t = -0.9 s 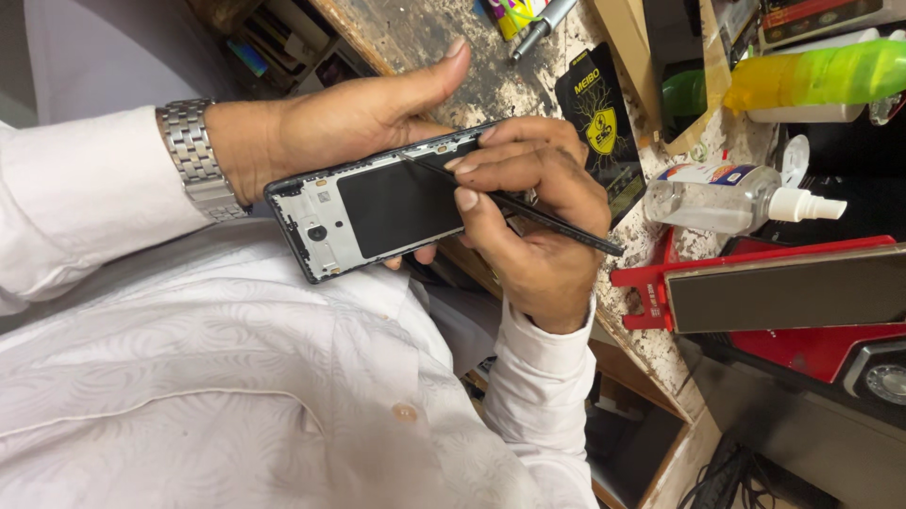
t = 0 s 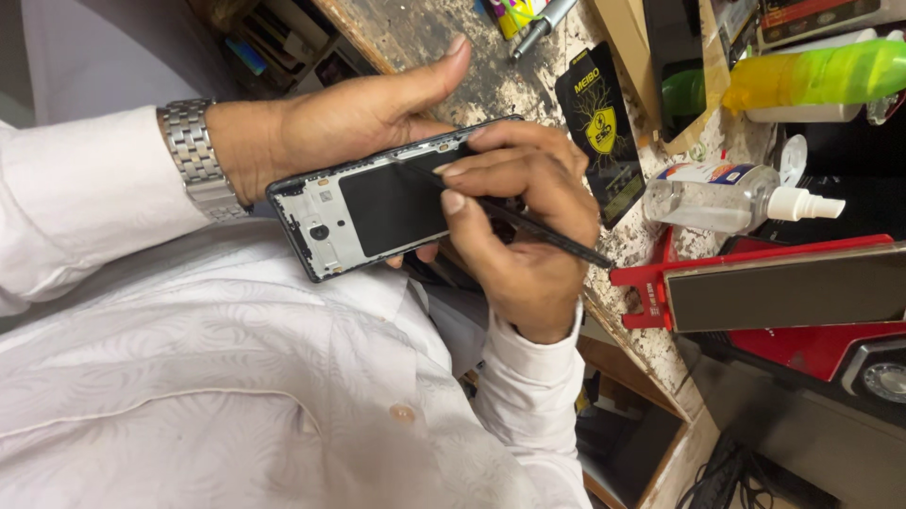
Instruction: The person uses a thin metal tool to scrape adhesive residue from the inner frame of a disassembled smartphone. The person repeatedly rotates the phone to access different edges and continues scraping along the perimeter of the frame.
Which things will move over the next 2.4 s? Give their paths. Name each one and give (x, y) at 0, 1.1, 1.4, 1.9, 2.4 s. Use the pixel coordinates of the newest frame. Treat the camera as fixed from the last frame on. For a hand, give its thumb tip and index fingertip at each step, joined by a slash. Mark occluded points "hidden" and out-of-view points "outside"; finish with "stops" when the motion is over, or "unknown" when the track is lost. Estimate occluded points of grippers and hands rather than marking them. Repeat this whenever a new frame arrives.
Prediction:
thin black metal scraping tool: (504, 213) (501, 223) (473, 241) (430, 267) (440, 268)
left hand: (461, 44)/(485, 199) (453, 53)/(466, 204) (447, 43)/(479, 186) (464, 24)/(508, 170) (458, 31)/(500, 179)
right hand: (467, 188)/(478, 192) (445, 197)/(450, 198) (427, 215)/(435, 213) (413, 224)/(419, 225) (414, 221)/(423, 223)

